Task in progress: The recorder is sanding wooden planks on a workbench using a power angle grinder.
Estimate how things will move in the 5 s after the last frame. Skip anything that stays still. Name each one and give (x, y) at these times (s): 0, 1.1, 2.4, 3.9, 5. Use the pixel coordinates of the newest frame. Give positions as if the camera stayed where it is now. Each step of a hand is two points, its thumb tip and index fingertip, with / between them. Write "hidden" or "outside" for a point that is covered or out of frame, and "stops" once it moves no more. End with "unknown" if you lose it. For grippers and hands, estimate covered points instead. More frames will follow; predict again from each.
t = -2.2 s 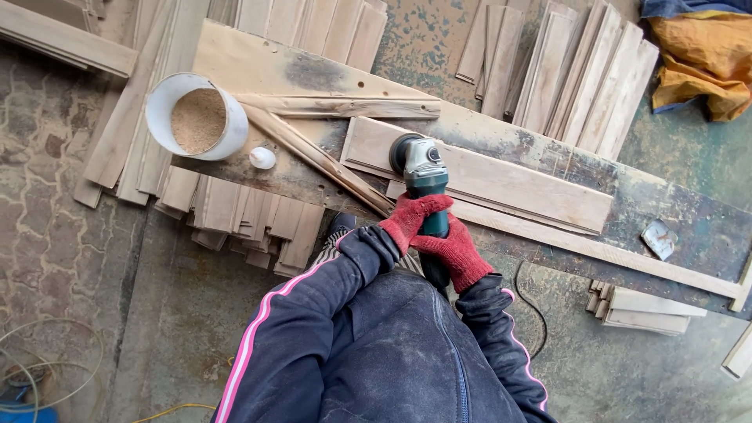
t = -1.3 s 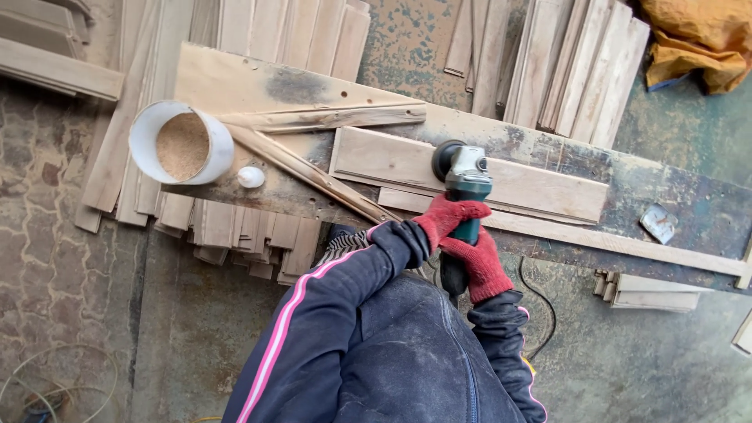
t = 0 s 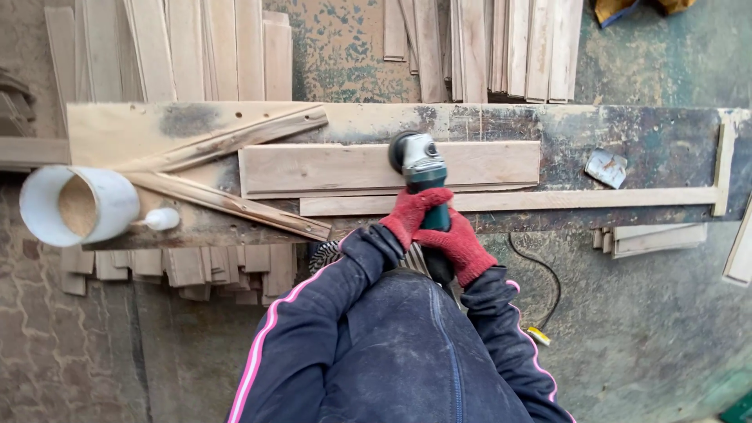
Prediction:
teal angle grinder: (427, 188) (340, 193) (372, 201) (587, 404) (603, 409)
wide grooved wooden plank: (390, 168) (390, 168) (390, 168) (374, 164) (414, 15)
left hand: (446, 190)/(436, 184) (364, 193)/(359, 190) (396, 205)/(388, 200) (408, 180)/(408, 143) outside
right hand: (410, 236)/(426, 219) (322, 248)/(344, 223) (355, 259)/(374, 231) (537, 391)/(555, 371) (567, 397)/(576, 371)

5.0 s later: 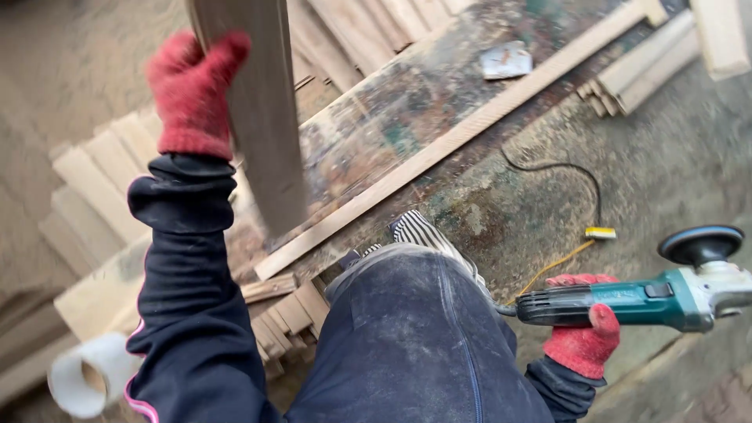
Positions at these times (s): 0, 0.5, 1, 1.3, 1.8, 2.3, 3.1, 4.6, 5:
teal angle grinder: (640, 301) (568, 200) (540, 188) (581, 191) (606, 207) (564, 178) (299, 245) (245, 281) (225, 293)
wide grooved wooden plank: (249, 76) (333, 184) (305, 201) (302, 194) (305, 195) (309, 202) stops
left hand: (240, 45)/(228, 47) (307, 214)/(318, 211) (297, 220)/(311, 218) (296, 213)/(295, 230) (348, 159)/(321, 152) (370, 160)/(336, 152) (317, 241)/(319, 231) (245, 274)/(268, 262) (228, 275)/(248, 268)
right hand: (595, 310)/(599, 275) (542, 225)/(540, 192) (518, 227)/(508, 192) (552, 225)/(546, 192) (549, 224)/(545, 198) (522, 209)/(519, 181) (325, 309)/(328, 273) (269, 333)/(278, 305) (248, 343)/(260, 311)

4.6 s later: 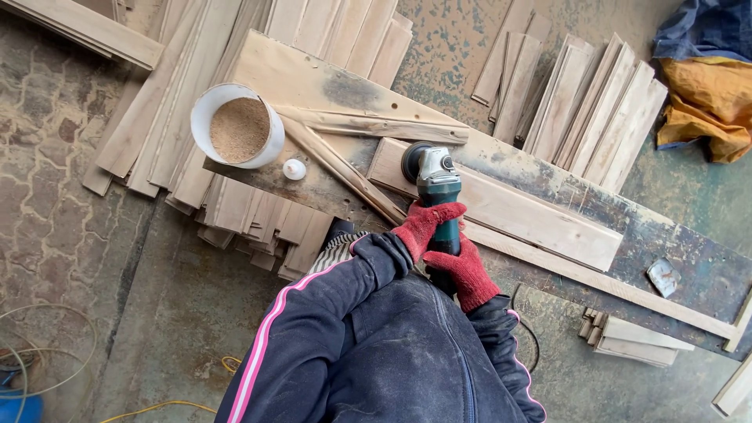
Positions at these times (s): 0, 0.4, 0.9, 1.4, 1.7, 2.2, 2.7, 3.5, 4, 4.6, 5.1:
teal angle grinder: (439, 202) (416, 190) (479, 212) (423, 191) (425, 192) (491, 220) (411, 190) (446, 199) (452, 204) (517, 224) (493, 222)
left hand: (469, 206)/(449, 206) (449, 188)/(429, 190) (501, 223)/(484, 216) (451, 191)/(435, 191) (456, 190)/(439, 192) (511, 229)/(500, 222) (437, 189)/(426, 190) (473, 208)/(462, 201) (474, 210)/(465, 205) (539, 237)/(526, 229) (521, 235)/(506, 226)
right hand: (420, 257)/(435, 244) (403, 246)/(420, 232) (449, 263)/(464, 255) (408, 247)/(424, 232) (414, 248)/(430, 233) (458, 268)/(473, 262) (398, 247)/(415, 232) (424, 256)/(441, 243) (426, 257)/(443, 247) (480, 271)/(493, 268) (465, 271)/(479, 265)

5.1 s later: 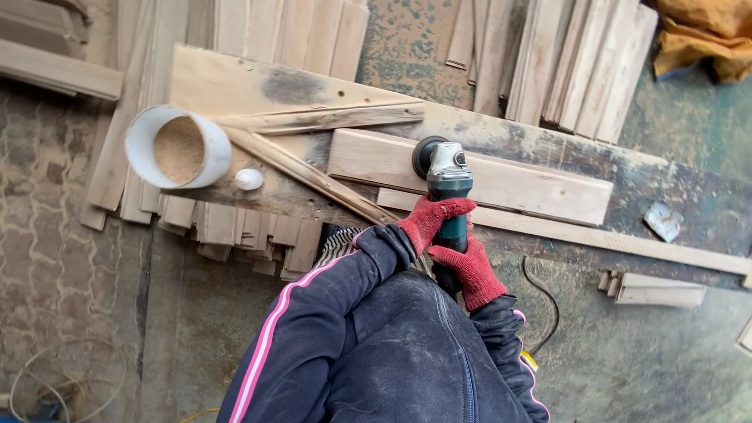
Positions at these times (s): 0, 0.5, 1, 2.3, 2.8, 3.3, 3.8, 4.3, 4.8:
teal angle grinder: (449, 197) (381, 196) (480, 220) (483, 223) (435, 215) (393, 202) (388, 204) (377, 207) (476, 205)
left hand: (476, 207)/(465, 200) (410, 194)/(401, 192) (506, 234)/(491, 224) (509, 237)/(491, 228) (465, 221)/(451, 218) (413, 209)/(408, 200) (411, 208)/(404, 202) (405, 208)/(398, 203) (496, 217)/(484, 209)
right hand: (426, 252)/(442, 243) (373, 254)/(391, 236) (450, 270)/(465, 263) (447, 274)/(461, 267) (415, 277)/(430, 260) (384, 265)/(402, 248) (379, 271)/(396, 249) (373, 271)/(390, 249) (436, 253)/(449, 254)

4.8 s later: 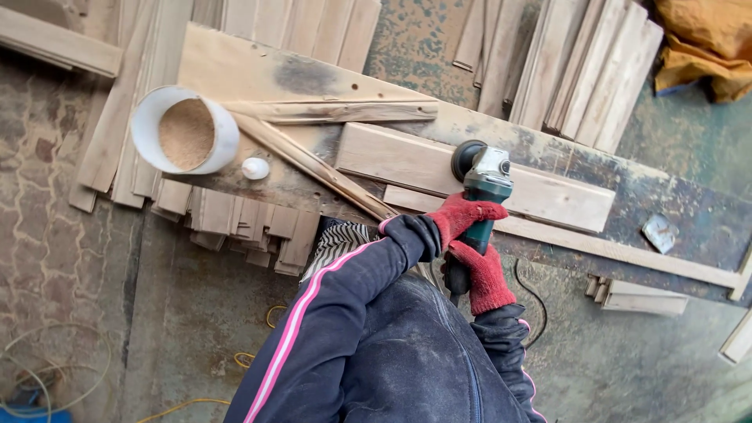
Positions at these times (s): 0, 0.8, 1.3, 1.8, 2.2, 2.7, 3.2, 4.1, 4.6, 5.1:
teal angle grinder: (483, 200) (448, 214) (438, 210) (508, 213) (511, 216) (443, 204) (457, 211) (552, 238) (443, 211) (368, 193)
left hand: (503, 213)/(490, 204) (471, 228)/(462, 219) (461, 222)/(452, 213) (529, 230)/(519, 221) (535, 234)/(518, 223) (468, 219)/(457, 203) (486, 226)/(472, 211) (581, 255)/(555, 243) (477, 220)/(460, 211) (394, 194)/(387, 189)
right hand: (441, 245)/(453, 247) (419, 268)/(435, 261) (409, 262)/(425, 254) (474, 258)/(484, 256) (475, 259)/(486, 257) (419, 257)/(434, 245) (434, 263)/(447, 249) (526, 287)/(535, 281) (427, 268)/(440, 253) (363, 257)/(380, 238)

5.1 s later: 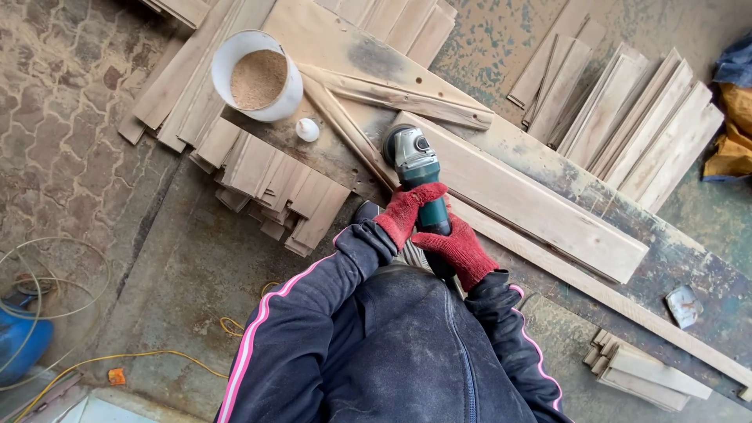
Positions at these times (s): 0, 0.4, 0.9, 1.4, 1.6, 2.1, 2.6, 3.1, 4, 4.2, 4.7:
teal angle grinder: (422, 182) (529, 229) (554, 251) (521, 232) (560, 251) (542, 244) (442, 179) (497, 211) (510, 230) (456, 197) (487, 193)
left hand: (447, 188)/(439, 184) (550, 245)/(537, 236) (573, 270)/(570, 260) (561, 249)/(536, 238) (582, 268)/(564, 256) (565, 259)/(547, 249) (467, 183)/(454, 183) (524, 220)/(508, 214) (527, 244)/(516, 237) (477, 209)/(465, 201) (513, 207)/(499, 202)
right hand: (404, 240)/(422, 229) (491, 281)/(506, 277) (518, 298)/(530, 293) (497, 289)/(510, 277) (525, 297)/(536, 293) (511, 293)/(522, 286) (427, 236)/(444, 227) (474, 266)/(489, 257) (475, 279)/(488, 274) (427, 248)/(444, 242) (455, 241)/(470, 236)

